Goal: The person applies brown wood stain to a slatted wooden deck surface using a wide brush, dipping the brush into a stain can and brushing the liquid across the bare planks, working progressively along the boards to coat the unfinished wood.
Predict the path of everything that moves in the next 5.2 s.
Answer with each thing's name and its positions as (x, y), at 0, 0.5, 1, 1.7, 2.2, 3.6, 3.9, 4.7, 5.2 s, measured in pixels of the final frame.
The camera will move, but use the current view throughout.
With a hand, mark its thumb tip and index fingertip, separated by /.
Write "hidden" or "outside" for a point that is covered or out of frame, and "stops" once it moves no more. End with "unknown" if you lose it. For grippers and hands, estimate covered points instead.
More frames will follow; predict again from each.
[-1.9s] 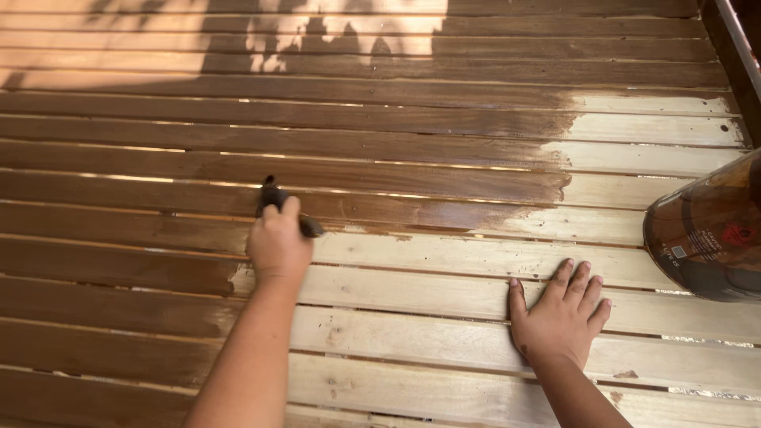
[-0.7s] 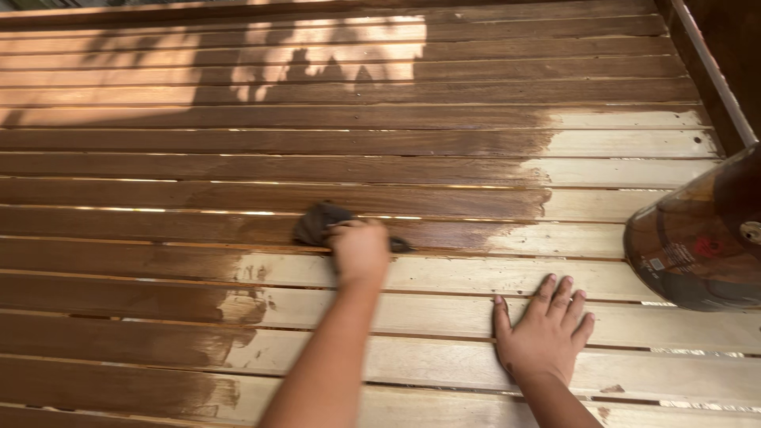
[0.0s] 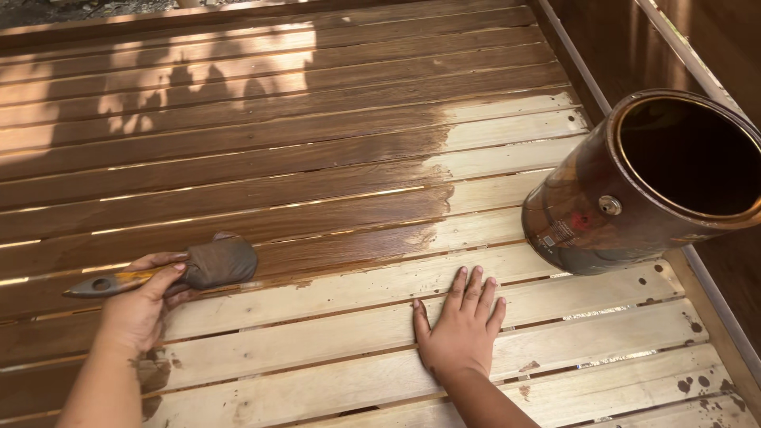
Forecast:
cloth-wrapped brush with yellow handle: (178, 272) (385, 224) (428, 234) (442, 235) (316, 243) (264, 241) (59, 284) (59, 303) (336, 232)
left hand: (186, 260)/(186, 251) (391, 226)/(391, 219) (436, 240)/(434, 232) (449, 239)/(446, 230) (324, 243)/(320, 232) (279, 243)/(277, 229) (72, 265)/(58, 260) (66, 292)/(48, 292) (348, 229)/(344, 220)

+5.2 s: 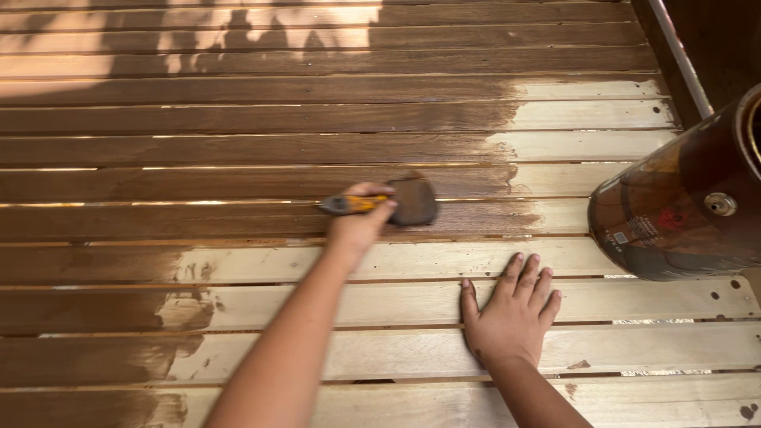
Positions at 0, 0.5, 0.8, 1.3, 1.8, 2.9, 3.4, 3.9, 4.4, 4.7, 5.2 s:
cloth-wrapped brush with yellow handle: (383, 202) (364, 215) (113, 224) (450, 240) (306, 229) (701, 103) (725, 189) (703, 218) (750, 134) (604, 153) (280, 264)
open can of brown wood stain: (696, 196) (696, 196) (696, 196) (696, 196) (696, 196) (696, 196) outside outside (710, 198) (682, 194) (682, 194)
left hand: (396, 201)/(392, 191) (374, 218)/(373, 211) (138, 222)/(132, 209) (465, 259)/(468, 250) (314, 234)/(313, 223) (729, 122)/(729, 96) (715, 211)/(717, 193) (691, 237)/(688, 232) outside (575, 162)/(582, 139) (287, 256)/(286, 249)
right hand: (465, 283)/(524, 255) (464, 284)/(523, 256) (464, 282)/(522, 254) (468, 284)/(520, 253) (468, 280)/(525, 252) (602, 282)/(723, 287) (686, 277)/outside (671, 306)/outside (672, 263)/outside (600, 280)/(728, 280) (496, 295)/(554, 272)

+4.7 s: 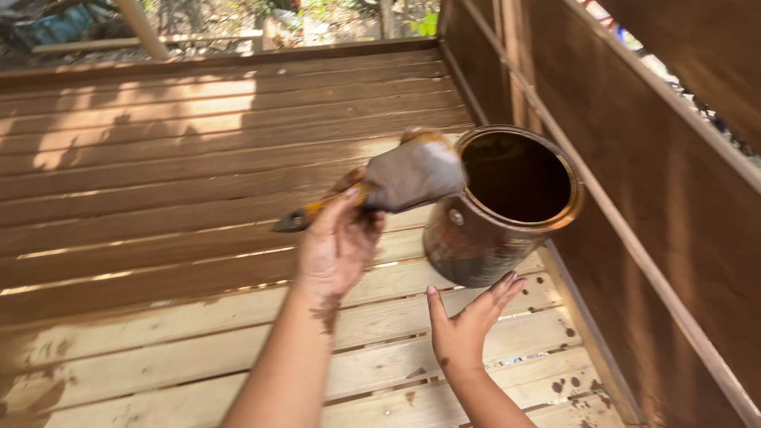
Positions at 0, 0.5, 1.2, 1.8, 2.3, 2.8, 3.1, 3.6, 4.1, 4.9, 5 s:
cloth-wrapped brush with yellow handle: (375, 188) (153, 327) (263, 333) (129, 341) (92, 341) (26, 347) (180, 341) outside (284, 308) (237, 325) (313, 307)
left hand: (351, 198)/(360, 180) (159, 319)/(160, 313) (273, 346)/(273, 340) (142, 356)/(140, 341) (111, 371)/(100, 331) (61, 358)/(41, 339) (198, 353)/(197, 333) (2, 346)/outside (310, 318)/(301, 301) (247, 335)/(254, 320) (321, 326)/(327, 311)
right hand: (428, 290)/(513, 272) (364, 322)/(410, 293) (368, 320)/(412, 290) (370, 315)/(413, 285) (372, 316)/(415, 286) (373, 318)/(416, 286) (373, 317)/(416, 285) (370, 319)/(414, 287) (367, 324)/(410, 291) (356, 329)/(401, 297) (358, 329)/(402, 296)

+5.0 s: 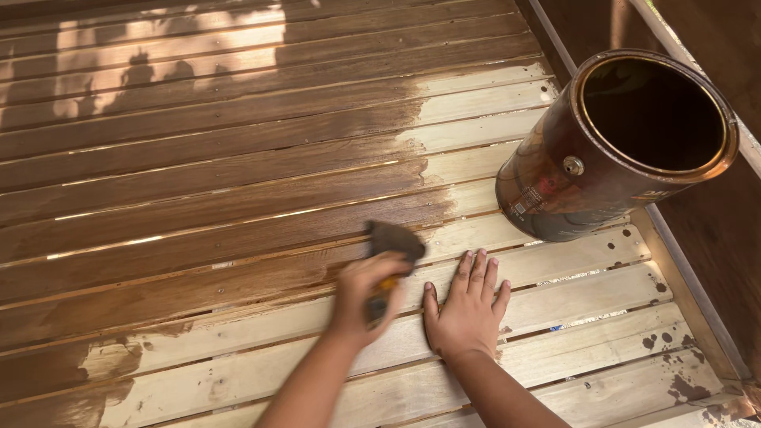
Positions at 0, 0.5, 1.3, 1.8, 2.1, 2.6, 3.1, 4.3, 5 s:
cloth-wrapped brush with yellow handle: (388, 265) (260, 316) (123, 345) (82, 347) (208, 305) (15, 339) (377, 260) (388, 249) (158, 303)
left hand: (398, 285)/(404, 269) (266, 328)/(279, 314) (134, 339)/(134, 326) (86, 338)/(57, 321) (225, 301)/(213, 277) (43, 327)/(23, 304) (390, 271)/(385, 247) (399, 258)/(394, 246) (165, 296)/(155, 281)
right hand: (428, 286)/(473, 251) (426, 287)/(470, 253) (442, 282)/(478, 247) (443, 279)/(479, 245) (445, 280)/(480, 246) (445, 280)/(479, 245) (448, 274)/(482, 241) stops

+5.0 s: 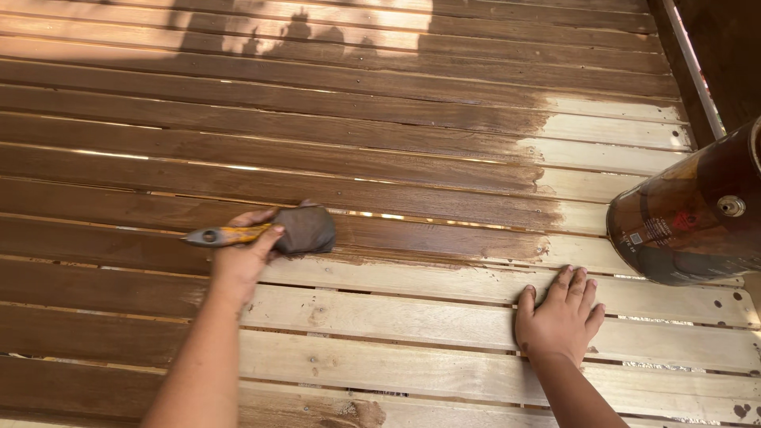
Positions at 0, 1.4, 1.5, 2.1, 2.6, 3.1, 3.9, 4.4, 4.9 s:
cloth-wrapped brush with yellow handle: (269, 233) (479, 260) (550, 269) (437, 245) (427, 239) (452, 245) (702, 352) (739, 307) (542, 243)
open can of brown wood stain: (702, 207) (702, 207) (702, 207) (693, 202) (709, 213) (678, 255) (631, 299) (672, 285) (677, 281)
left hand: (278, 228)/(269, 214) (486, 271)/(492, 251) (545, 285)/(558, 267) (450, 259)/(448, 240) (440, 250)/(443, 230) (464, 258)/(467, 236) (682, 363)/(730, 365) (737, 328)/outside (532, 248)/(535, 221)
right hand: (530, 289)/(573, 267) (562, 295)/(603, 278) (615, 286)/(654, 280) outside/(741, 213) outside/(722, 237) (744, 342)/(707, 326) outside outside (752, 344)/(692, 310)

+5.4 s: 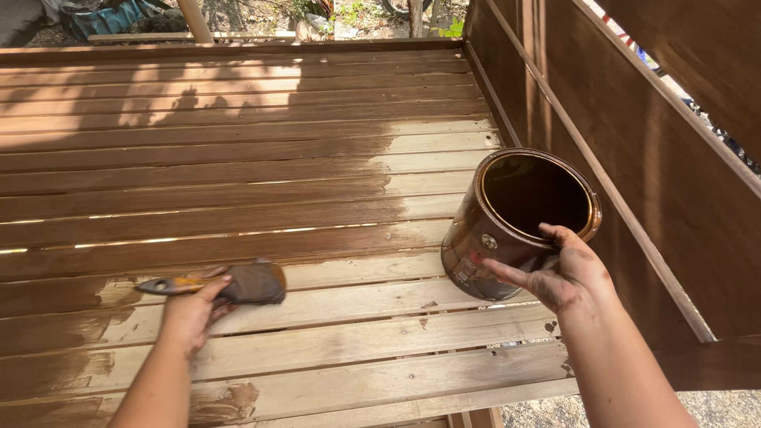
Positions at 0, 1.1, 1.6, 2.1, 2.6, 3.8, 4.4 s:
cloth-wrapped brush with yellow handle: (221, 284) (280, 288) (36, 310) (224, 274) (6, 280) (289, 266) (163, 289)
open can of brown wood stain: (518, 226) (422, 219) stops
left hand: (233, 274)/(232, 264) (295, 288)/(294, 283) (51, 297)/(44, 291) (228, 275)/(227, 266) (21, 284)/(10, 274) (293, 265)/(292, 256) (171, 288)/(169, 277)
right hand: (540, 226)/(523, 235) (412, 280)/(436, 260) (414, 281)/(441, 260) (421, 279)/(449, 258) (418, 280)/(448, 260) (415, 285)/(439, 262) (415, 289)/(447, 269)

